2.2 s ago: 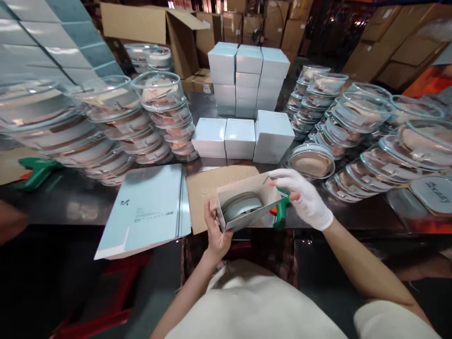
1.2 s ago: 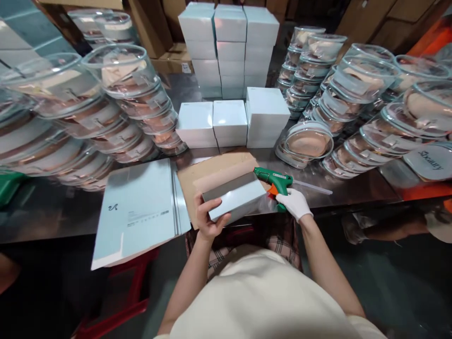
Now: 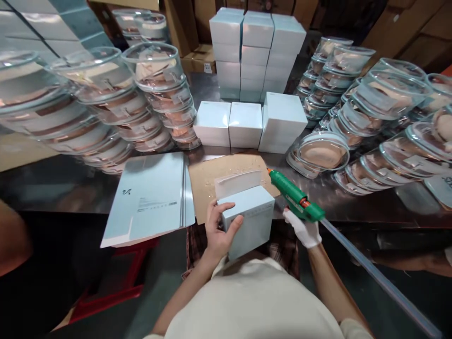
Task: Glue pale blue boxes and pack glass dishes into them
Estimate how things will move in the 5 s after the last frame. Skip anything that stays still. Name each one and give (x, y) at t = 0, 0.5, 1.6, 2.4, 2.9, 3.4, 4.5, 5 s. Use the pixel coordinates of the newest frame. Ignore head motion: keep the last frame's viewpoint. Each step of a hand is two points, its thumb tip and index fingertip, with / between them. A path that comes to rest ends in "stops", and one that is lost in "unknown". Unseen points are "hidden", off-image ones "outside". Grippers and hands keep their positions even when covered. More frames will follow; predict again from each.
green hot glue gun: (295, 196) (275, 183) (275, 183) (275, 183) (275, 183) (275, 183) (282, 184) (280, 214)
pale blue box: (247, 218) (252, 220) (230, 160) (245, 103) stops
pale blue box: (146, 198) (146, 198) (146, 198) (146, 194) (226, 244) (245, 225) (236, 227) (246, 227)
left hand: (240, 215)/(233, 207) (242, 220)/(235, 212) (167, 193)/(167, 176) (147, 193)/(117, 183) (212, 247)/(206, 219) (226, 244)/(217, 224) (224, 224)/(218, 216) (243, 216)/(237, 207)
right hand: (279, 206)/(282, 210) (266, 189)/(265, 181) (244, 179)/(237, 168) (246, 190)/(238, 179) (246, 228)/(239, 234) (272, 235)/(283, 197) (281, 194)/(285, 199) (269, 227)/(267, 221)

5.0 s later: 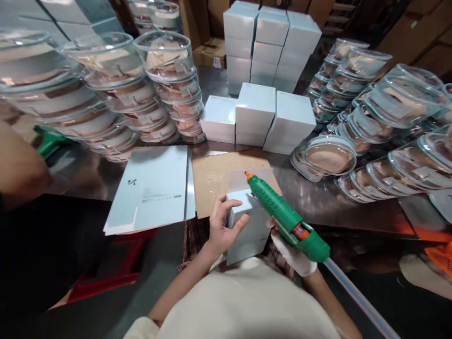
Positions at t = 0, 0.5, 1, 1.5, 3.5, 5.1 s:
green hot glue gun: (286, 217) (293, 198) (275, 185) (275, 185) (275, 185) (271, 216)
pale blue box: (247, 226) (242, 221) (247, 228) (239, 237) (258, 204) (250, 224)
lidded glass dish: (328, 156) (328, 156) (328, 156) (328, 156) (256, 206) hidden
left hand: (245, 216)/(240, 205) (233, 218)/(226, 209) (233, 222)/(227, 213) (225, 222)/(224, 216) (235, 235)/(231, 212) (249, 214)/(243, 205)
right hand: (271, 228)/(268, 222) (277, 212)/(279, 213) (275, 191)/(275, 187) (257, 223)/(248, 216) (287, 228)/(276, 197) (258, 226)/(266, 229)

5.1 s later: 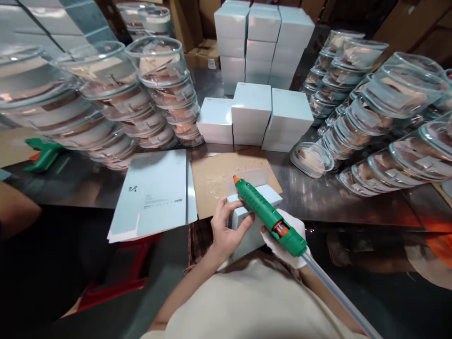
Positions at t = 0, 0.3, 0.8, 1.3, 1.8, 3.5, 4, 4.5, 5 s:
green hot glue gun: (270, 216) (294, 200) (276, 186) stops
pale blue box: (251, 224) (248, 217) (248, 226) (248, 232) (225, 213) (213, 99) stops
pale blue box: (150, 195) (150, 195) (150, 195) (150, 195) (150, 195) (158, 180) (224, 243) (223, 251) (249, 215)
left hand: (250, 213)/(244, 205) (241, 215)/(234, 206) (235, 215)/(231, 208) (232, 212)/(224, 201) (198, 192)/(195, 193) (145, 181)/(116, 172) (214, 233)/(218, 218) (214, 260)/(217, 237) (234, 244)/(227, 224)
right hand: (260, 226)/(268, 229) (278, 212)/(283, 216) (285, 189)/(286, 191) (269, 218)/(258, 204) (249, 241)/(254, 219) (254, 196)/(247, 180) (250, 228)/(252, 236) (262, 241)/(245, 239) (275, 224)/(258, 206)

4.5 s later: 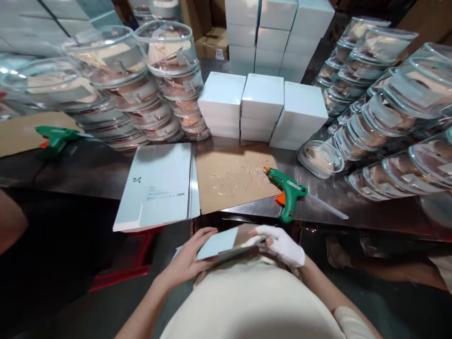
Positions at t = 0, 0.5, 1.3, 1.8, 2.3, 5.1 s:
green hot glue gun: (286, 189) (286, 189) (293, 187) (297, 223) (304, 201) (294, 211)
pale blue box: (226, 247) (255, 214) (239, 223) (252, 227) (248, 220) (256, 193)
left hand: (217, 255)/(221, 232) (239, 242)/(232, 221) (231, 219)/(225, 211) (254, 214)/(250, 205) (240, 215)/(234, 206) (259, 237)/(231, 177)
right hand: (267, 240)/(249, 236) (282, 225)/(264, 204) (290, 197)/(294, 203) (276, 232)/(278, 226) (285, 211)/(288, 214) unknown

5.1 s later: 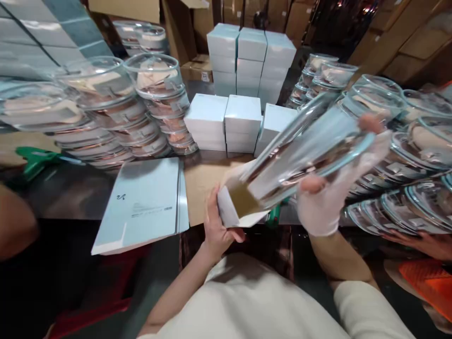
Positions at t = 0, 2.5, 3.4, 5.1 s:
green hot glue gun: (274, 213) hidden (268, 189) (268, 189)
pale blue box: (240, 201) (231, 218) (228, 231) (288, 103)
left hand: (245, 241)/(216, 187) (226, 215)/(216, 207) (219, 218)/(208, 206) (286, 143)/(262, 126)

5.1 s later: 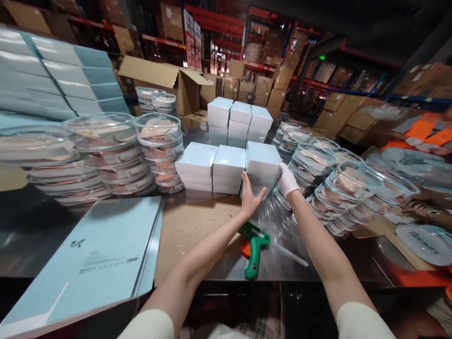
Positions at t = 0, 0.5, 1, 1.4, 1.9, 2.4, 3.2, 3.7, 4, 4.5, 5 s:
green hot glue gun: (254, 245) (254, 245) (254, 245) (254, 245) (254, 245) (254, 245) (247, 237) (265, 239) (263, 273) (237, 274) (250, 236)
pale blue box: (88, 256) (88, 256) (76, 255) (167, 304) (193, 322) (210, 286) (188, 299) (212, 290) (214, 295) (212, 300) (203, 295)
left hand: (264, 188)/(244, 172) (224, 214)/(223, 198) (73, 241)/(29, 240) (159, 304)/(151, 284) outside/(196, 294) (191, 326)/(184, 287) (175, 300)/(172, 288) (204, 273)/(201, 264) (209, 277)/(206, 267) (214, 277)/(209, 268) (191, 279)/(187, 270)
right hand: (280, 161)/(272, 163) (280, 195)/(277, 190) (238, 253)/(233, 236) (209, 264)/(207, 257) (234, 314)/(214, 332) (229, 289)/(238, 248) (247, 255)/(254, 254) (251, 260)/(253, 258) (251, 284)/(255, 272) (233, 288)/(239, 289) (250, 235)/(246, 249)

